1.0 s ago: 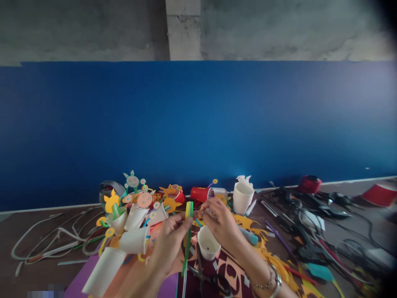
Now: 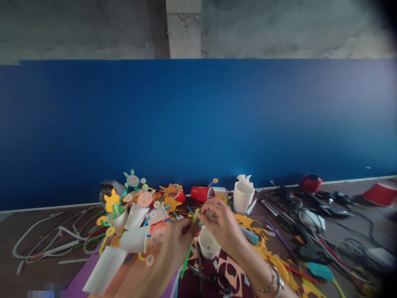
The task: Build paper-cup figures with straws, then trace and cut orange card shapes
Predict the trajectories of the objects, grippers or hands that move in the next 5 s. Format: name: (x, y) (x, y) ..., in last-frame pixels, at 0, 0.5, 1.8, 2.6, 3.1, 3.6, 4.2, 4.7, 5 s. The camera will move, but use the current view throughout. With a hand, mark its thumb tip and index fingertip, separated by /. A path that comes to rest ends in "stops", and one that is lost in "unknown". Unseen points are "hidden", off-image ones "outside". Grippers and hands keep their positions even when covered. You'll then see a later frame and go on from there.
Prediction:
bundle of green, yellow and white straws: (189, 244) (190, 246) (191, 245) (190, 257) (189, 264) (189, 280) (205, 252) (205, 246) (204, 246)
roll of clear tape: (210, 217) (210, 217) (211, 221) (211, 231) (211, 234) (208, 230) (204, 226) (202, 222) (201, 220)
left hand: (200, 223)/(200, 234) (203, 225)/(205, 234) (199, 226)/(196, 228) (202, 239)/(202, 245) (206, 248)/(207, 256) (213, 276)/(214, 283) (212, 259)/(209, 265) (210, 252)/(207, 262) (208, 253)/(208, 259)
right hand: (200, 213)/(202, 217) (199, 215)/(199, 214) (205, 229)/(201, 213) (210, 222)/(201, 218) (215, 231)/(198, 227) unknown

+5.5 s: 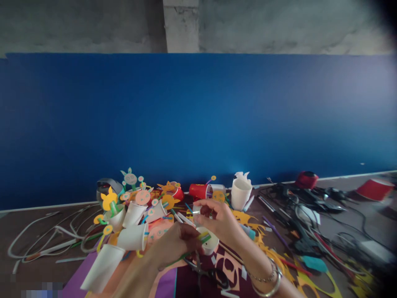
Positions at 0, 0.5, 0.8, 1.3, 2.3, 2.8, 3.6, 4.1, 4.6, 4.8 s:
bundle of green, yellow and white straws: (200, 241) (198, 239) (195, 245) (189, 243) (172, 233) (172, 239) (174, 235) (182, 219) (183, 221) (176, 239)
roll of clear tape: (197, 215) (196, 214) (195, 214) (193, 214) (195, 215) (194, 216) (194, 220) (191, 222) (188, 225) (190, 221)
left hand: (207, 244)/(205, 250) (207, 241)/(204, 246) (205, 233)/(202, 248) (202, 231)/(200, 240) (185, 208)/(187, 214) (185, 209)/(186, 214) (186, 211)/(186, 211) (187, 212)/(191, 211) (186, 212)/(189, 216) (188, 210)/(190, 219)
right hand: (195, 216)/(193, 206) (195, 217)/(193, 206) (195, 218)/(192, 208) (197, 221)/(191, 205) (209, 225)/(189, 211) (208, 222)/(187, 211) (199, 219)/(189, 210) (195, 227)/(187, 207) (198, 226)/(188, 207) (198, 224)/(191, 205)

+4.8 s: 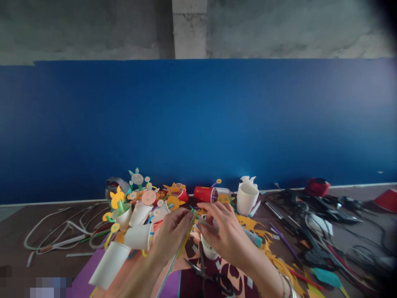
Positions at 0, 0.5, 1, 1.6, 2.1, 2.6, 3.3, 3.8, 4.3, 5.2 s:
bundle of green, yellow and white straws: (182, 240) (176, 241) (139, 241) (139, 232) (137, 232) (142, 228) (171, 248) (188, 246) (181, 240) (175, 236)
roll of clear tape: (201, 222) (199, 220) (181, 244) (178, 253) (176, 257) (177, 262) (192, 292) stops
black scissors: (205, 276) (205, 276) (199, 268) (212, 289) (220, 294) (198, 266) (201, 273) (207, 272) (209, 274) (196, 275)
left hand: (194, 212)/(196, 221) (195, 215)/(193, 220) (180, 234)/(183, 234) (174, 244)/(181, 244) (173, 246)/(181, 247) (175, 249)/(184, 251) (188, 222)/(186, 219) (190, 219)/(189, 215) (182, 212)/(179, 206) (178, 211)/(176, 203)
right hand: (204, 226)/(197, 207) (198, 225)/(197, 211) outside/(204, 283) outside/(217, 291) outside/(223, 291) (217, 288)/(201, 268) outside/(206, 275) (219, 289)/(206, 263) (221, 295)/(208, 275) (215, 292)/(203, 277)

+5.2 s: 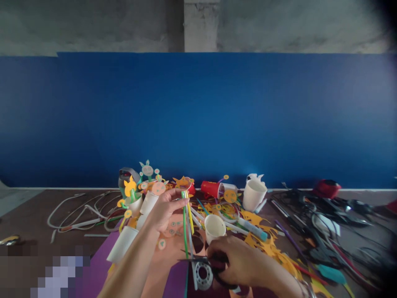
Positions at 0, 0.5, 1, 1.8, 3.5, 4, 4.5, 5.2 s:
bundle of green, yellow and white straws: (187, 223) (190, 227) (189, 227) (190, 227) (194, 219) (202, 219) (206, 205) (208, 203)
black scissors: (205, 260) (207, 266) (208, 269) (209, 271) (196, 280) stops
left hand: (190, 201)/(187, 193) (194, 204)/(191, 196) (194, 205)/(192, 197) (196, 205)/(194, 197) (191, 194)/(189, 190) (192, 195)/(188, 198) (191, 194)/(186, 201) (195, 200)/(191, 207)
right hand: (223, 276)/(211, 262) (228, 283)/(221, 281) (221, 289)/(217, 286) outside/(208, 276) (215, 283)/(205, 271) (207, 271)/(206, 271) unknown

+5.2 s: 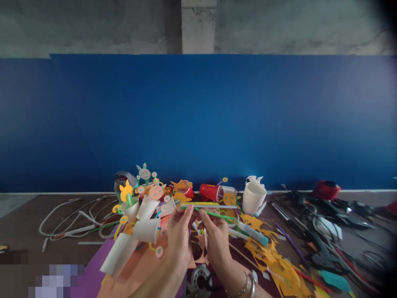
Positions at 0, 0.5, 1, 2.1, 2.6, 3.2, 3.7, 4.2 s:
left hand: (193, 206)/(189, 212) (195, 208)/(191, 212) (196, 208)/(190, 215) (198, 206)/(200, 204) (197, 205)/(199, 204) (200, 206)/(203, 205) (198, 205)/(200, 200) (201, 206)/(203, 203)

